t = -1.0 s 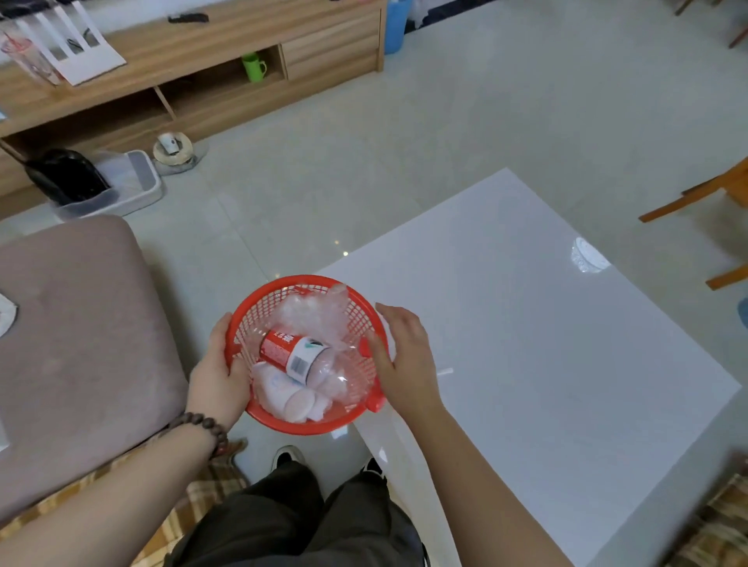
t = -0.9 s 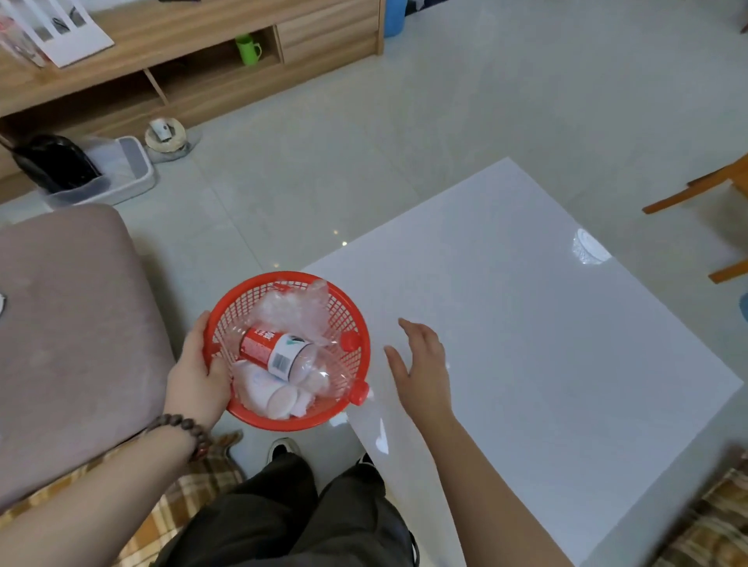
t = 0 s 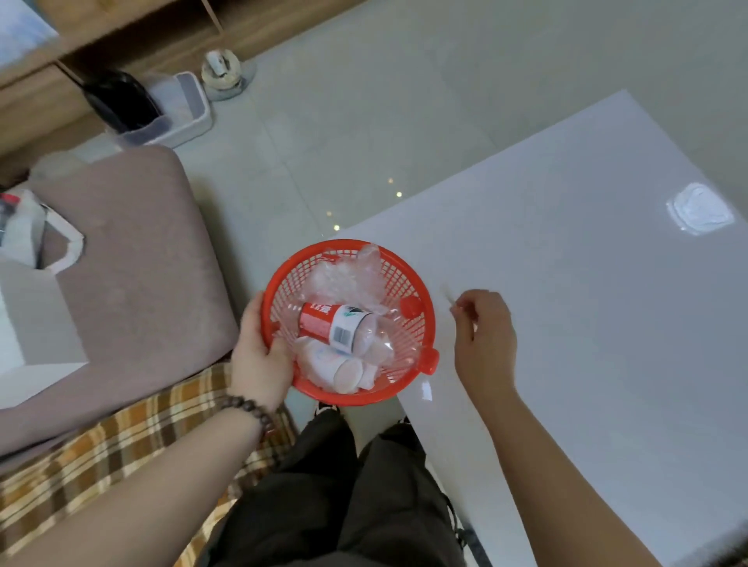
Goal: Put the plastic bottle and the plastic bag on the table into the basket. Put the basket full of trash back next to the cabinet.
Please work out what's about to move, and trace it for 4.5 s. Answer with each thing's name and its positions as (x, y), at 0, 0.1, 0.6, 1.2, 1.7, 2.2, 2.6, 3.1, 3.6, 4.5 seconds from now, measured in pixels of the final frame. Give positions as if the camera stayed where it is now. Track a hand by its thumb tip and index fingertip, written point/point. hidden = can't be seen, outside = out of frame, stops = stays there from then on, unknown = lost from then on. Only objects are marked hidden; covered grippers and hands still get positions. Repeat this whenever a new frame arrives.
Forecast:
red plastic basket of trash: (348, 323) (354, 317) (357, 310) (301, 287) (189, 176) (150, 59) outside outside outside outside
small clear plastic scrap: (449, 297) (415, 283) hidden hidden hidden hidden hidden hidden hidden hidden
left hand: (280, 332)/(262, 291) (289, 322)/(267, 282) (276, 311)/(251, 268) (210, 300)/(189, 260) (118, 186)/(103, 162) (85, 54)/(73, 39) outside outside outside outside
right hand: (459, 308)/(454, 307) (433, 302)/(430, 298) (319, 341)/(331, 292) (371, 248)/(375, 220) (246, 141)/(252, 121) (206, 26)/(216, 11) outside outside outside outside

